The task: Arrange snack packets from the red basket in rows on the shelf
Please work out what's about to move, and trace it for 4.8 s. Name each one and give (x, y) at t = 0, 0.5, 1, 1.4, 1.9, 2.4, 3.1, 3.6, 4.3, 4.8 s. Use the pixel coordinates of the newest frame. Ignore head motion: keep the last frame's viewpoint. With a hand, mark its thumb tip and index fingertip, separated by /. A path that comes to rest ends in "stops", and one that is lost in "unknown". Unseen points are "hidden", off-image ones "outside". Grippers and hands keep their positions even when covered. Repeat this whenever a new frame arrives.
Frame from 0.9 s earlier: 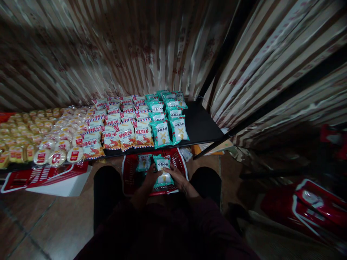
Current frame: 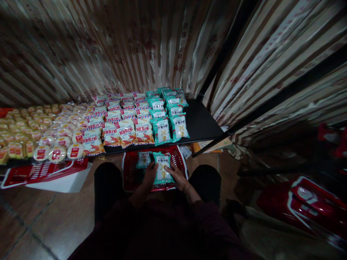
teal and white snack packet: (163, 168) (162, 166) (159, 167) (159, 168) (165, 171) (166, 170) (166, 170) (164, 171) (164, 170) (168, 162)
left hand: (156, 164)/(157, 163) (163, 170)/(162, 163) (160, 164)/(158, 163) (161, 169)/(158, 164) (164, 172)/(164, 168) (165, 174)/(163, 170) (165, 174)/(161, 178) (161, 174)/(162, 173) (159, 172)/(160, 170) (163, 166)/(164, 164)
right hand: (164, 167)/(163, 161) (165, 165)/(165, 159) (167, 165)/(164, 160) (168, 164)/(167, 160) (169, 161)/(166, 161) (169, 161)/(167, 159) (169, 160)/(168, 159) (167, 160)/(166, 160) (170, 159)/(167, 157) (175, 160)/(175, 151)

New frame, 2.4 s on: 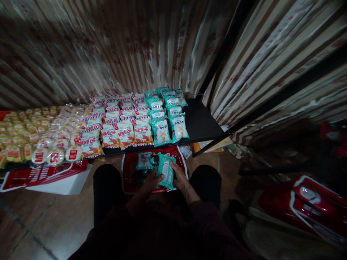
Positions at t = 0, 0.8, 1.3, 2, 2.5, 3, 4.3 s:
teal and white snack packet: (166, 171) (166, 171) (164, 172) (164, 171) (168, 163) (168, 159) (184, 156)
left hand: (165, 175)/(163, 171) (165, 176)/(161, 179) (161, 175)/(162, 174) (158, 174)/(160, 171) (163, 168)/(163, 165) (168, 163)/(164, 158) (177, 169)/(180, 156)
right hand: (169, 161)/(167, 160) (169, 161)/(168, 160) (167, 161)/(166, 161) (170, 160)/(167, 158) (175, 162)/(175, 152) (180, 160)/(178, 155) (193, 164)/(189, 150)

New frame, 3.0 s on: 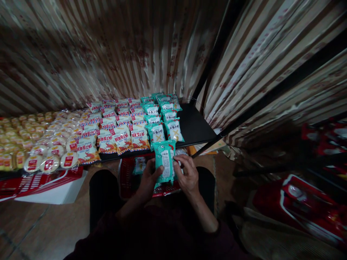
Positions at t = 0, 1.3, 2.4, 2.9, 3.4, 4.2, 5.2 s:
teal and white snack packet: (164, 162) (179, 159) (187, 148) (189, 146) (194, 140) (199, 132) (199, 123)
left hand: (164, 166)/(161, 162) (172, 172)/(175, 159) (182, 155)/(178, 146) (187, 152)/(181, 144) (189, 146)/(185, 139) (197, 131)/(193, 130) (195, 122)/(194, 121)
right hand: (175, 163)/(174, 159) (187, 167)/(184, 153) (194, 153)/(189, 147) (197, 148)/(193, 143) (201, 141)/(198, 137) (206, 134)/(203, 130) (206, 124)/(204, 122)

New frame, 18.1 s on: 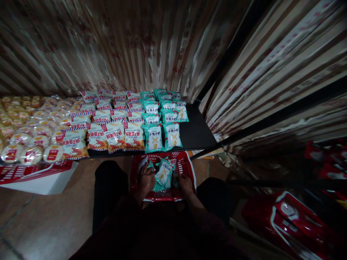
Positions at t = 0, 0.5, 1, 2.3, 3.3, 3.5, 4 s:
teal and white snack packet: (164, 173) (170, 169) (172, 170) (185, 167) (175, 172) stops
left hand: (153, 177)/(157, 176) (162, 177)/(167, 175) (170, 168)/(168, 164) (176, 163)/(174, 159) (181, 173)/(177, 164) (177, 171)/(174, 164) (177, 169)/(174, 165)
right hand: (177, 173)/(175, 173) (173, 165)/(171, 165) (174, 167)/(173, 163) (193, 165)/(187, 161) (182, 169)/(181, 164) stops

